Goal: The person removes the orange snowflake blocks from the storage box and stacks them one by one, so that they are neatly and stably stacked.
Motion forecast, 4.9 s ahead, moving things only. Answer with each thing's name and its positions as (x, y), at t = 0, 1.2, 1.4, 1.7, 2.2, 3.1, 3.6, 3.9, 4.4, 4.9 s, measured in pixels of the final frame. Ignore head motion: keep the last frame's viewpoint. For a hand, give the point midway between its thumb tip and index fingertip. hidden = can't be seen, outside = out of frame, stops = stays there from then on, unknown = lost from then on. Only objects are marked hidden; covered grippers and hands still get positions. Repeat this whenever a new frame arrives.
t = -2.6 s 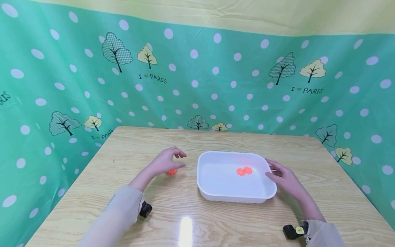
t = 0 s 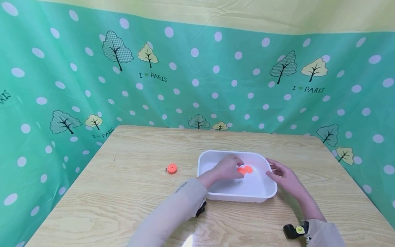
orange snowflake block: (241, 171) (240, 175) (240, 176) (240, 176) (239, 175) (242, 171) (230, 165) (222, 162) (208, 157) (192, 153)
left hand: (242, 172) (239, 179) (239, 179) (238, 179) (238, 177) (242, 175) (231, 168) (223, 164) (208, 158) (192, 154)

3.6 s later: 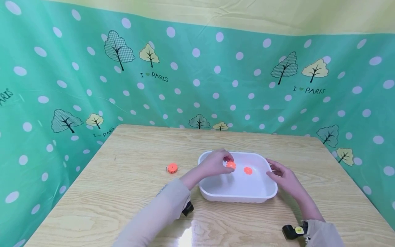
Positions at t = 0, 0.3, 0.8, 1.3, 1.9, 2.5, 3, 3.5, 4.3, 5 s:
orange snowflake block: (231, 165) (222, 162) (209, 157) (193, 153) (178, 153) (173, 160) (173, 165) stops
left hand: (232, 168) (223, 164) (209, 158) (192, 154) (178, 154) (172, 161) (172, 166) (172, 168) (178, 161) (201, 156)

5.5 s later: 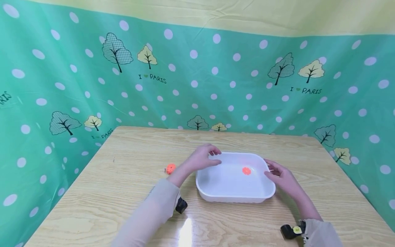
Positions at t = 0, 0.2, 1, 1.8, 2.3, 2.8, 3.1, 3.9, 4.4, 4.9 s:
orange snowflake block: (246, 171) (246, 171) (246, 171) (246, 171) (246, 172) (244, 175) (243, 177) (242, 179) stops
left hand: (219, 159) (226, 161) (243, 166) (247, 175) (247, 177) (244, 178) (243, 179) (241, 181) stops

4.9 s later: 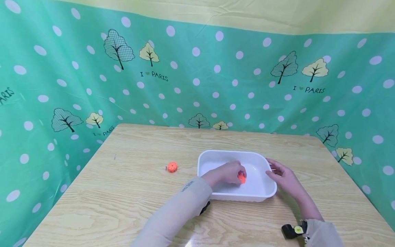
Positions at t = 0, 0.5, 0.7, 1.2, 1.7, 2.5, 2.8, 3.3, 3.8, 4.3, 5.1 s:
orange snowflake block: (242, 178) (241, 180) (242, 179) (242, 180) (241, 181) (238, 180) (237, 176) (233, 169) (225, 165) (211, 163) (191, 158)
left hand: (241, 182) (240, 182) (240, 182) (241, 183) (240, 184) (236, 183) (237, 179) (233, 172) (225, 169) (212, 166) (190, 160)

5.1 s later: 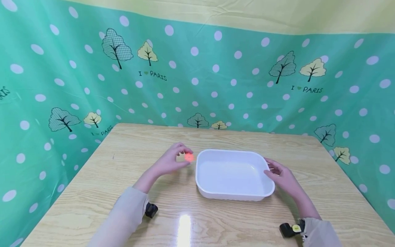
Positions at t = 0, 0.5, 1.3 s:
orange snowflake block: (189, 157) (175, 158) (171, 163)
left hand: (188, 159) (175, 160) (170, 166)

